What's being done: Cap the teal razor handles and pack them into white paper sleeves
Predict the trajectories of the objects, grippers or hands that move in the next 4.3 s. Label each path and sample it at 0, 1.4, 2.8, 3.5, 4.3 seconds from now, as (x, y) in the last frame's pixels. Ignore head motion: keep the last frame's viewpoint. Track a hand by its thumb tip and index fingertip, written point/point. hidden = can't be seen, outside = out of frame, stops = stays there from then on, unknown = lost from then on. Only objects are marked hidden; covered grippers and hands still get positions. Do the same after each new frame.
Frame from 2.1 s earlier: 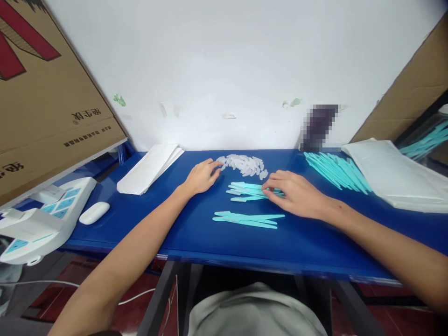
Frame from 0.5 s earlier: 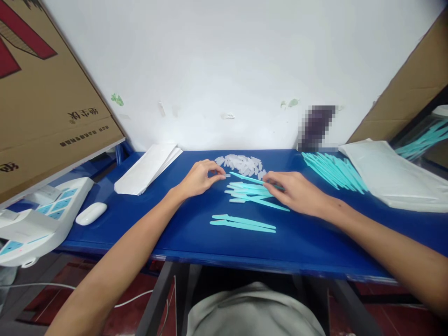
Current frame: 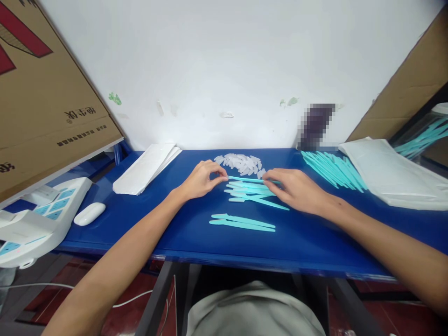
teal razor handle: (243, 220) (242, 217) (257, 167) (252, 174) (249, 185)
small clear razor cap: hidden hidden (225, 178) (229, 167) hidden
left hand: (229, 178)/(226, 179) (219, 171)/(222, 168) (222, 176)/(226, 177) (229, 167)/(225, 166) (223, 172)/(230, 164)
right hand: (267, 183)/(263, 186) (259, 216)/(260, 220) (268, 175)/(263, 170) (267, 176)/(260, 175) (261, 189)/(257, 193)

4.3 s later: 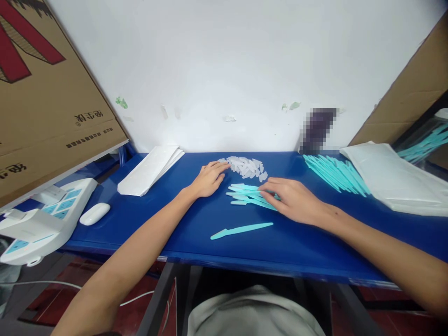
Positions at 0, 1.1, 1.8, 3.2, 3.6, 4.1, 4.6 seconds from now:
teal razor handle: (242, 229) (236, 211) (250, 174) hidden hidden hidden hidden
bundle of capped teal razors: (249, 195) (249, 195) (249, 195) (243, 193) (265, 171) (282, 184) (293, 170)
small clear razor cap: hidden (213, 171) (224, 167) hidden hidden hidden hidden
left hand: (225, 174)/(232, 167) (211, 173)/(217, 171) (224, 165)/(220, 165) (242, 198)/(248, 191) (274, 143)/(286, 152) (302, 151)/(297, 174) (239, 131)/(245, 135)
right hand: (263, 192)/(259, 196) (260, 210)/(260, 216) (272, 175)/(270, 179) (253, 202)/(251, 196) (240, 184)/(251, 183) (245, 185)/(260, 190) (257, 175)/(272, 186)

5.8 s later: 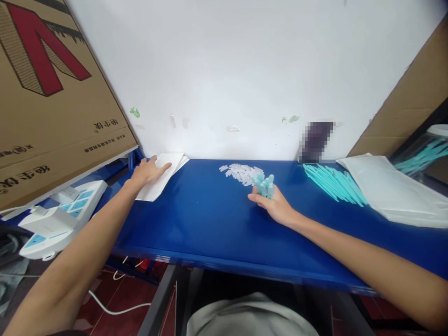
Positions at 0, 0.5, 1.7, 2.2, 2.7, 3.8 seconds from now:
bundle of capped teal razors: (264, 187) (259, 185) (255, 161) hidden hidden hidden
white paper sleeve: (158, 177) hidden (240, 186) (327, 168) outside (399, 184)
white paper sleeve: hidden (198, 170) (198, 170) (198, 170) (198, 170) (181, 181)
right hand: (248, 194)/(259, 199) (245, 192)/(260, 199) (230, 129)/(233, 129) (375, 49)/(369, 91) outside (316, 181)/(330, 180)

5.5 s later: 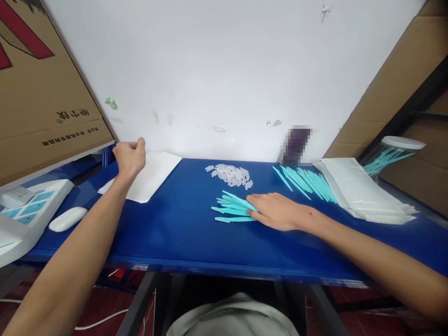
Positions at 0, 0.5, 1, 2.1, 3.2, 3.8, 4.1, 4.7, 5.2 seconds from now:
bunch of teal razor handles: (238, 208) (239, 210) (240, 216) (245, 220) (241, 217) stops
left hand: (141, 140)/(143, 155) (205, 166)/(202, 173) (206, 176)/(204, 183) (211, 180)/(210, 185) (235, 211)/(237, 202) (234, 214)/(239, 200) (230, 211)/(236, 196) (233, 220)/(236, 198) (231, 211)/(234, 195)
right hand: (248, 211)/(251, 210) (248, 205)/(257, 212) (251, 212)/(252, 210) (292, 171)/(303, 177) (249, 213)/(244, 205) (248, 224)/(239, 209) (248, 215)/(241, 208) (248, 223)/(237, 206) (248, 211)/(239, 205)

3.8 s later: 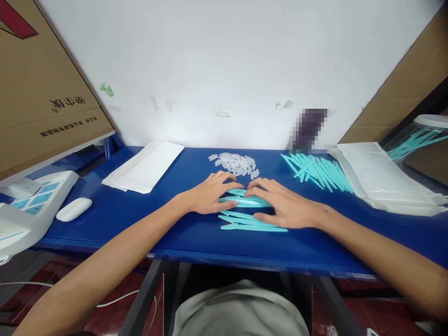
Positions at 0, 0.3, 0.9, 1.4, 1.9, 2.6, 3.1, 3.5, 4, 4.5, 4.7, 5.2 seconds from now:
bunch of teal razor handles: (245, 208) (246, 208) (245, 210) (246, 211) (246, 211) (248, 213) (245, 214) (245, 216) (248, 217) stops
left hand: (239, 205)/(245, 190) (235, 201)/(241, 186) (238, 211)/(242, 187) (236, 201)/(240, 185) (235, 196)/(239, 184) (238, 204)/(240, 184) (239, 208)/(241, 184) (237, 203)/(240, 184) (231, 188)/(239, 183) (232, 188)/(238, 183) (232, 188)/(238, 184) (228, 186)/(237, 184)
right hand: (254, 215)/(245, 199) (254, 206)/(247, 198) (254, 213)/(243, 197) (254, 201)/(245, 195) (255, 197)/(247, 195) (254, 197)/(248, 193) (253, 229)/(239, 198) (252, 216)/(241, 197) (254, 206)/(243, 195) (253, 202)/(244, 196) stops

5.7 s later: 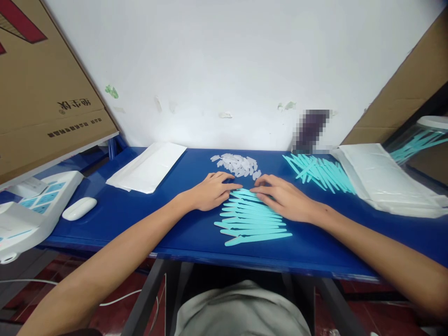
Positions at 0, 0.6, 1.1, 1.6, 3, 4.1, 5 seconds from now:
teal razor handle: (251, 192) (261, 186) hidden hidden hidden hidden hidden
teal razor handle: hidden (262, 198) (262, 198) (260, 192) (258, 181) (254, 187) (254, 187)
left hand: (230, 191)/(243, 188) (225, 175)/(230, 171) (232, 180)/(241, 180) (245, 177)/(255, 176) (230, 180)/(234, 181) (228, 178)/(226, 176) (222, 183)/(222, 185)
right hand: (258, 195)/(248, 194) (269, 190)/(273, 197) (275, 181)/(276, 179) (271, 196)/(276, 199) (270, 180)/(262, 183) (265, 185)/(268, 182) (269, 200)/(271, 206)

